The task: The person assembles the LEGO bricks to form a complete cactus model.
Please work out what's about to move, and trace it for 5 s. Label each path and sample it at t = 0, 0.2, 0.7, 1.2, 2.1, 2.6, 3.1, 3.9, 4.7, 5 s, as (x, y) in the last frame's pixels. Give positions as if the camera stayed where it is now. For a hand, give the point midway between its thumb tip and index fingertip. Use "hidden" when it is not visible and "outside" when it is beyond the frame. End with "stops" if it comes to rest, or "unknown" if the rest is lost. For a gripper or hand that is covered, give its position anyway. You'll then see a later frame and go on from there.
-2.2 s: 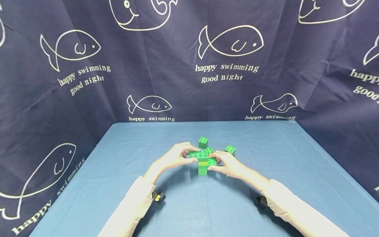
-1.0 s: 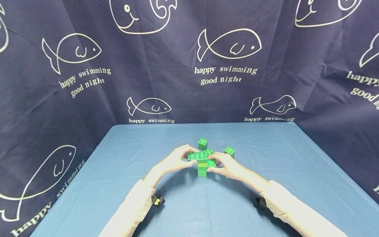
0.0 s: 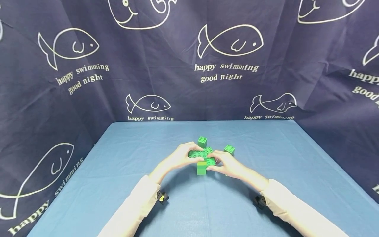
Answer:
flat yellow-green LEGO plate: hidden hidden hidden (228, 174) (227, 171) (227, 171) (227, 170) (225, 166) (217, 161) (214, 160)
left hand: (207, 156) (207, 156) (206, 157) (205, 157) (199, 158) stops
right hand: (211, 164) (211, 164) (211, 164) (218, 164) (229, 170) (231, 172) (231, 172) (229, 167) (220, 163) (216, 162)

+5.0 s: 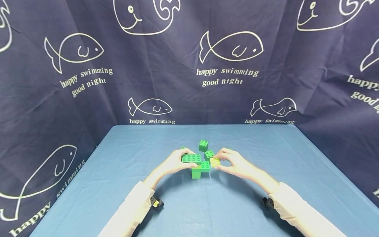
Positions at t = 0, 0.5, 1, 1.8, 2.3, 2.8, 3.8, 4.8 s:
right hand: (217, 165) (213, 165) (212, 165) (212, 165) (212, 165) (212, 165) (217, 158) (214, 154)

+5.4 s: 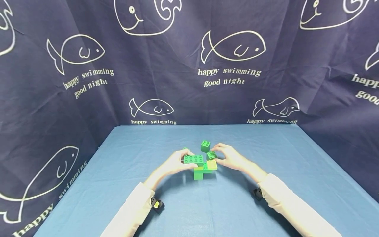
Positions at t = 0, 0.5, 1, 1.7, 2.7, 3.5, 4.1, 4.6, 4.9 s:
small square green LEGO brick: (211, 156) (212, 156) (213, 156) (214, 157) (216, 159) (221, 156) (220, 154) (217, 158) (217, 158)

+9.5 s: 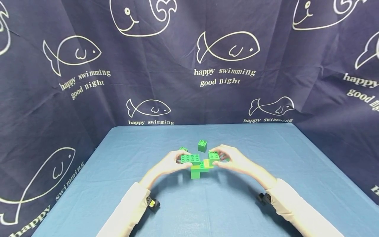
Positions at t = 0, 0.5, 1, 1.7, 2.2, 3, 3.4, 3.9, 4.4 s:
right hand: (216, 159) (218, 157) (226, 151) (230, 150) (230, 150) (231, 153) stops

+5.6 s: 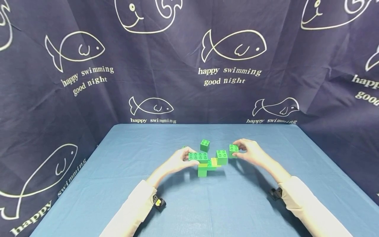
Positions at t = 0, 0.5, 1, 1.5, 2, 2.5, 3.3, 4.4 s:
small square green LEGO brick: (234, 151) (233, 149) (233, 145) (231, 142) (227, 141) (219, 144) (209, 148) (205, 151)
right hand: (237, 150) (237, 149) (236, 145) (235, 141) (230, 140) (222, 144) (212, 148) (208, 151)

